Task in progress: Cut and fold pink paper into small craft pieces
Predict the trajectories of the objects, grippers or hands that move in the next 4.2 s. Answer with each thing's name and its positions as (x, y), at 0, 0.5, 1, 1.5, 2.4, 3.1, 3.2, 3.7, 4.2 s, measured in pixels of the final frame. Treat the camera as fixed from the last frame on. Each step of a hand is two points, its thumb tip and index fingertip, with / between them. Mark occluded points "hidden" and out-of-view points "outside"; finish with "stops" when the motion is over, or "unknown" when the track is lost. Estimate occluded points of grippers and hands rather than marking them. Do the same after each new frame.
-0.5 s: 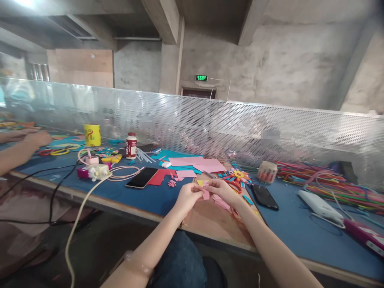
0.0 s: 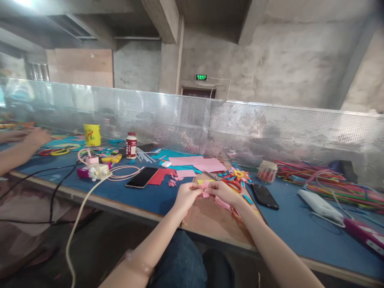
small folded pink paper: (205, 190) (205, 187) (207, 186) (207, 189) (203, 192) (194, 184) (194, 185) (194, 190) (195, 193)
left hand: (204, 189)/(204, 188) (203, 190)/(206, 177) (204, 187)/(207, 187) (206, 186)/(206, 189) (202, 185)/(201, 189) (191, 179)/(192, 183) (190, 179)/(191, 183) (195, 185)/(197, 187) (193, 187)/(197, 189)
right hand: (205, 190)/(208, 196) (207, 189)/(210, 195) (212, 178)/(213, 189) (208, 183)/(206, 188) (204, 188)/(208, 197) (206, 188)/(205, 191) (205, 189)/(204, 186) (194, 194)/(193, 188) (198, 191)/(196, 191)

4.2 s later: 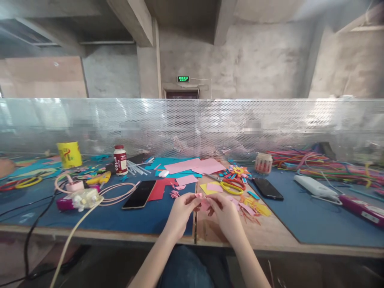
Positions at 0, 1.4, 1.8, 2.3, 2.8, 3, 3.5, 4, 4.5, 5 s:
small folded pink paper: (203, 202) (206, 208) (204, 209) (205, 209) (205, 210) (205, 211) (206, 211) (205, 210) (205, 213) (204, 214)
left hand: (202, 197)/(205, 196) (203, 204)/(204, 204) (205, 207)/(205, 204) (205, 209)/(204, 204) (205, 209)/(204, 204) (206, 210)/(205, 202) (206, 210)/(205, 204) (204, 209)/(206, 205) (207, 209)/(209, 210) (205, 209)/(205, 213)
right hand: (206, 199)/(204, 199) (211, 206)/(205, 205) (206, 204)/(206, 204) (207, 205)/(207, 204) (205, 205)/(205, 206) (204, 205)/(204, 208) (208, 205)/(207, 208) (208, 204)/(208, 209) (208, 206)/(208, 210) (207, 207)/(207, 213)

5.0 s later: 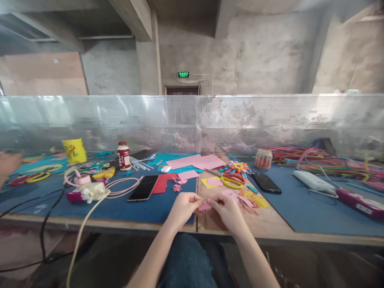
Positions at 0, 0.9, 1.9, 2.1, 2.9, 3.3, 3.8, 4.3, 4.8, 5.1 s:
small folded pink paper: (205, 206) (205, 199) (201, 202) stops
left hand: (206, 201)/(206, 205) (204, 194)/(207, 200) (201, 193)/(202, 198) (201, 194)/(202, 198) (200, 195)/(199, 199) (200, 194)/(201, 197) (201, 196)/(202, 198) (203, 197)/(206, 195) stops
right hand: (208, 199)/(208, 205) (210, 196)/(209, 193) (208, 204)/(202, 199) (207, 204)/(204, 200) (206, 201)/(205, 202) (205, 202)/(204, 202) (208, 200)/(202, 193) (206, 204)/(202, 197) stops

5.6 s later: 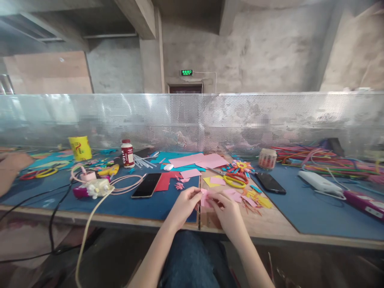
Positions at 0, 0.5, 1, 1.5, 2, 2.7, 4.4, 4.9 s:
small folded pink paper: (205, 198) (206, 197) (205, 198) (205, 198) (207, 198) (224, 200) (253, 217) (254, 227)
left hand: (203, 193)/(207, 193) (203, 192)/(208, 196) (203, 191)/(207, 197) (202, 192)/(206, 199) (202, 190)/(207, 196) (210, 200)/(213, 193) (248, 211)/(252, 209) (248, 215)/(256, 219)
right hand: (210, 199)/(206, 200) (212, 197)/(208, 199) (210, 199)/(206, 201) (209, 201)/(207, 202) (211, 198)/(209, 194) (220, 206)/(218, 200) (237, 199)/(236, 199) unknown

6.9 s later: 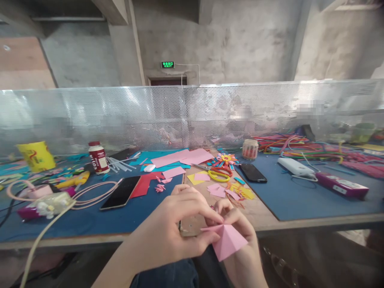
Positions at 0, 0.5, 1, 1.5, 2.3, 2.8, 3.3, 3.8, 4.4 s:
small folded pink paper: (227, 240) (225, 237) (218, 239) (223, 255) (223, 254) (225, 248) (225, 240) (224, 248) (218, 233)
left hand: (215, 233)/(223, 228) (214, 227)/(221, 227) (211, 224)/(217, 230) (213, 238)/(218, 242) (213, 236)/(215, 242) (212, 228)/(217, 236) (204, 229)/(220, 222) (201, 232)/(219, 224) (201, 229)/(213, 211)
right hand: (216, 231)/(224, 235) (216, 228)/(221, 230) (220, 231)/(224, 221) (229, 244)/(227, 240) (227, 247)/(224, 239) (223, 240)/(225, 230) (222, 234)/(224, 227) (224, 240)/(230, 232) (224, 236)/(221, 224)

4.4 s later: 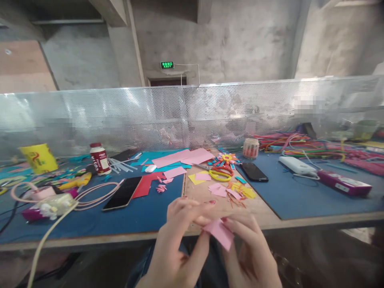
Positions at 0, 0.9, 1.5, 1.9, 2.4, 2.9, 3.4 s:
small folded pink paper: (220, 232) (210, 204) (207, 198) (206, 203) (209, 209) (206, 213) (206, 213)
left hand: (203, 228)/(215, 210) (202, 204)/(201, 178) (198, 196)/(207, 196) (199, 201)/(208, 195) (201, 209)/(211, 199) (204, 210)/(210, 201) (205, 209)/(209, 209)
right hand: (226, 235)/(223, 223) (212, 203)/(204, 201) (215, 207)/(220, 191) (213, 211)/(219, 203) (221, 216)/(210, 207) (219, 223)/(216, 217) (219, 226)/(208, 216)

